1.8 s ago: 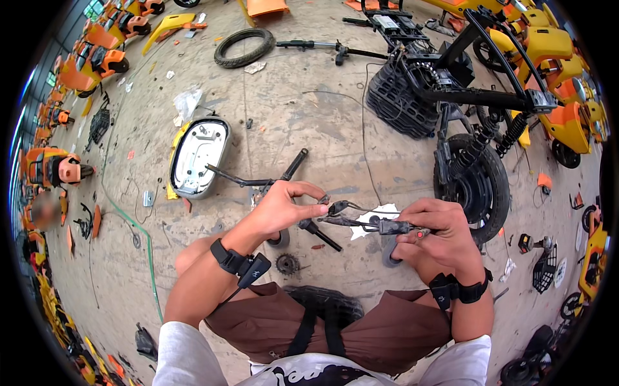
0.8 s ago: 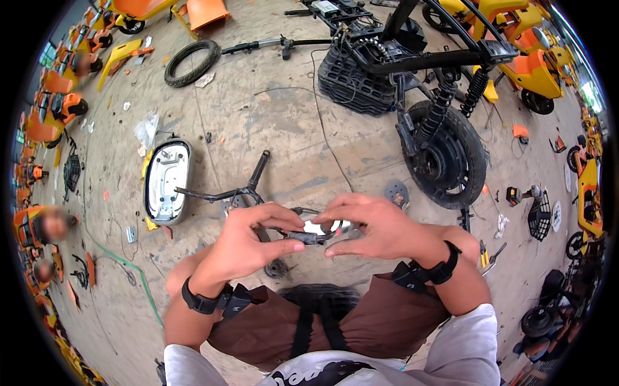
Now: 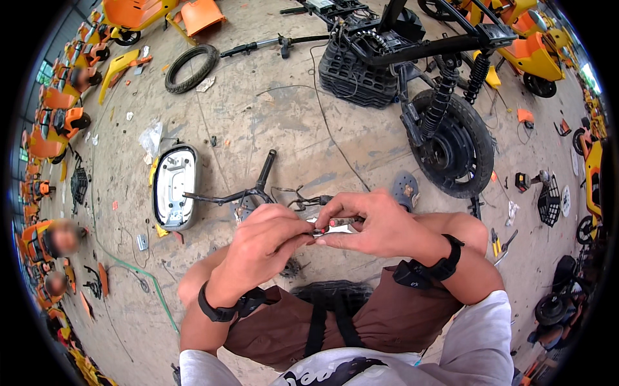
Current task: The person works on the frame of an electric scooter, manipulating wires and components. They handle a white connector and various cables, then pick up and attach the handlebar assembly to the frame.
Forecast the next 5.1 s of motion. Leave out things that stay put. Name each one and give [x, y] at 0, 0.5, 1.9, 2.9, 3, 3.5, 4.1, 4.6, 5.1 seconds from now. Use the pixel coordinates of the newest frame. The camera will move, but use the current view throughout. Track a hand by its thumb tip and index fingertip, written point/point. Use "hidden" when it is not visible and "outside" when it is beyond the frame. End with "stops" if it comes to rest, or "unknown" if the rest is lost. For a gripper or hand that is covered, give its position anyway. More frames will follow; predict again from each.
black wiring harness with white plastic switch housing: [321, 214] [308, 212] [301, 220] [299, 168] [295, 174] [297, 237] [311, 216] [297, 214] [303, 211]
left hand: [309, 241]/[310, 228] [301, 238]/[305, 229] [284, 219]/[286, 210] [285, 222]/[287, 213] [285, 222]/[288, 213] [293, 225]/[298, 213] [301, 225]/[301, 214] [299, 231]/[300, 220] [297, 230]/[301, 219]
right hand: [326, 240]/[323, 223] [326, 241]/[317, 231] [353, 200]/[347, 182] [358, 189]/[349, 164] [353, 193]/[339, 169] [347, 219]/[326, 202] [348, 229]/[326, 213] [325, 241]/[323, 222] [328, 235]/[320, 221]

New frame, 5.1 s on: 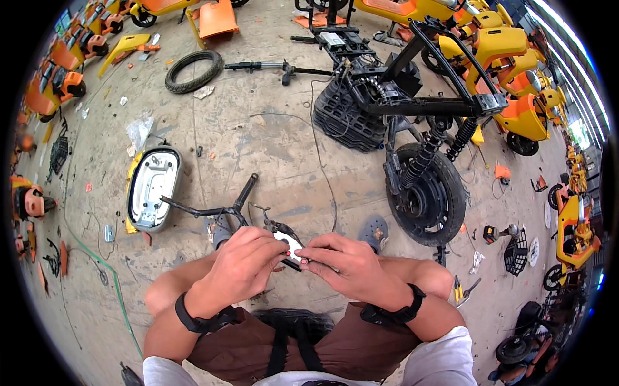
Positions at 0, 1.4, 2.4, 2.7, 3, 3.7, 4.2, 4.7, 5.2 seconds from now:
black wiring harness with white plastic switch housing: [287, 241] [290, 249] [290, 248] [290, 248] [287, 244] [283, 254] [286, 255] stops
left hand: [278, 257]/[285, 248] [279, 263]/[285, 254] [282, 263]/[287, 254] [281, 263]/[287, 254] [289, 267]/[295, 257] [287, 274]/[292, 265] [287, 275]/[295, 265] [289, 282]/[294, 273] [288, 281]/[293, 272]
right hand: [307, 266]/[302, 253] [304, 272]/[305, 260] [312, 261]/[308, 248] [308, 264]/[306, 251] [306, 268]/[303, 255] [307, 274]/[307, 263] [308, 277]/[307, 265] [308, 283]/[305, 269] [307, 282]/[308, 270]

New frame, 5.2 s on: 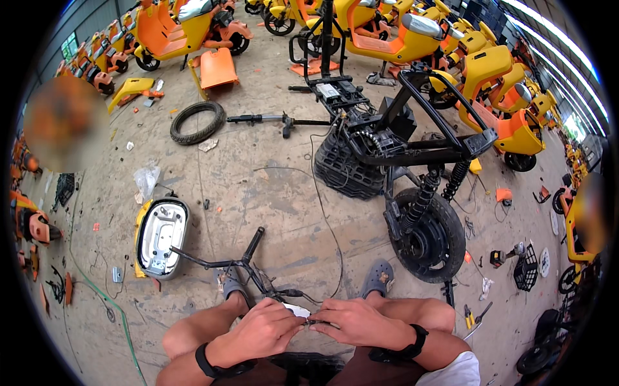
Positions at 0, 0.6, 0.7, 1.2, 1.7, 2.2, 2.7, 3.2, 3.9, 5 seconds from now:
black wiring harness with white plastic switch housing: [297, 307] [296, 306] [301, 308] [304, 307] [292, 289] stops
left hand: [298, 330]/[302, 322] [297, 322]/[299, 317] [302, 318]/[303, 313] [300, 314]/[301, 308] [298, 292]/[298, 289] [279, 304]/[277, 298] [87, 243]/[89, 245] [111, 160]/[109, 168] [147, 70]/[143, 80] [189, 71]/[190, 75]
right hand: [315, 330]/[315, 319] [312, 321]/[316, 314] [317, 310]/[323, 304] [329, 297]/[331, 285] [327, 301]/[326, 296] [302, 312]/[305, 311] [433, 309]/[432, 311] [407, 96]/[421, 106] [414, 91]/[429, 90] [271, 134]/[284, 152]

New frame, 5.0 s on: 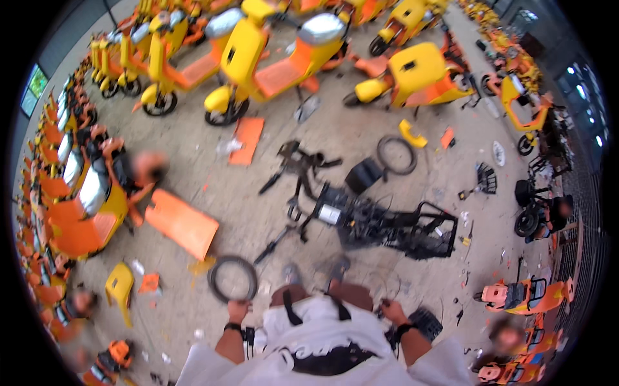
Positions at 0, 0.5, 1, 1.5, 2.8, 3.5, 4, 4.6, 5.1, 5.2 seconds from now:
left hand: [249, 303]/[249, 302] [261, 280]/[263, 281] [250, 306]/[251, 307] [261, 288]/[263, 285] [327, 248]/[328, 248] [337, 234]/[337, 231] [338, 229]/[334, 227] [341, 238]/[344, 238] [341, 253]/[337, 256] [337, 252]/[333, 255]
right hand: [379, 305]/[381, 300] [379, 306]/[379, 301] [374, 309]/[373, 306] [379, 307]/[377, 304] [406, 235]/[414, 229] [408, 234]/[411, 227] stops

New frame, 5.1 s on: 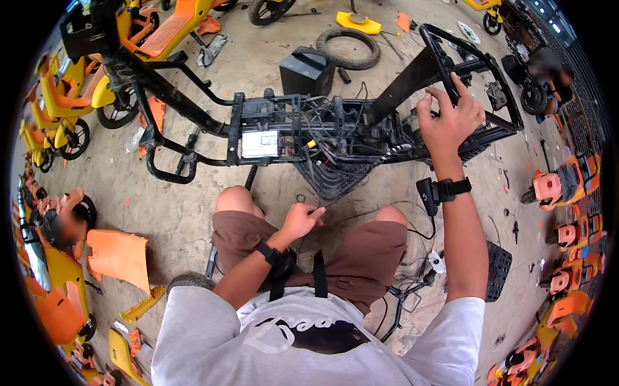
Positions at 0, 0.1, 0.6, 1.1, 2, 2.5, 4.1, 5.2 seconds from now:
thin black wire lead: [319, 201] [309, 200] [311, 206] [323, 215] [309, 208] [308, 203] [305, 199] [282, 176]
left hand: [322, 208]/[318, 216] [314, 209]/[310, 217] [311, 224]/[311, 219] [313, 224]/[308, 223] [312, 226]/[305, 225] [310, 226]/[309, 222] [301, 218]/[303, 215] [286, 195]/[290, 196]
right hand: [429, 97]/[431, 92] [429, 96]/[431, 91] [429, 97]/[431, 94] [420, 100]/[433, 91] [442, 99]/[452, 89] [429, 99]/[438, 82] [428, 100]/[434, 84] [390, 284]/[388, 282]

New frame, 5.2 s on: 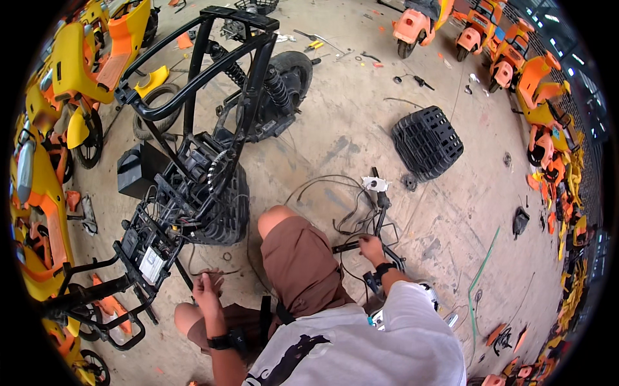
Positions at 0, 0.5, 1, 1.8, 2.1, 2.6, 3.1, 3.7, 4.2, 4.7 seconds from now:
black wiring harness with white plastic switch housing: [373, 184] [373, 184] [373, 184] [373, 184] [373, 184] [373, 184] [373, 184] [372, 193] [370, 191] [313, 204]
thin black wire lead: [192, 262] [210, 250] [228, 247] [187, 248] [197, 249] [192, 256] [199, 257] [201, 262] stops
left hand: [203, 274]/[208, 270] [202, 253]/[206, 248] [255, 259]/[257, 256] [168, 246]/[159, 235] [176, 211]/[161, 200] [170, 211]/[163, 202] [175, 212]/[166, 204] [171, 215]/[165, 207] stops
right hand: [361, 239]/[359, 238] [315, 211]/[311, 208] [211, 227]/[212, 218] [202, 242]/[211, 249] [203, 244]/[208, 255] [199, 250]/[203, 263] [207, 259]/[211, 267] [350, 220]/[346, 220] [333, 226]/[338, 222] [328, 208]/[332, 207]

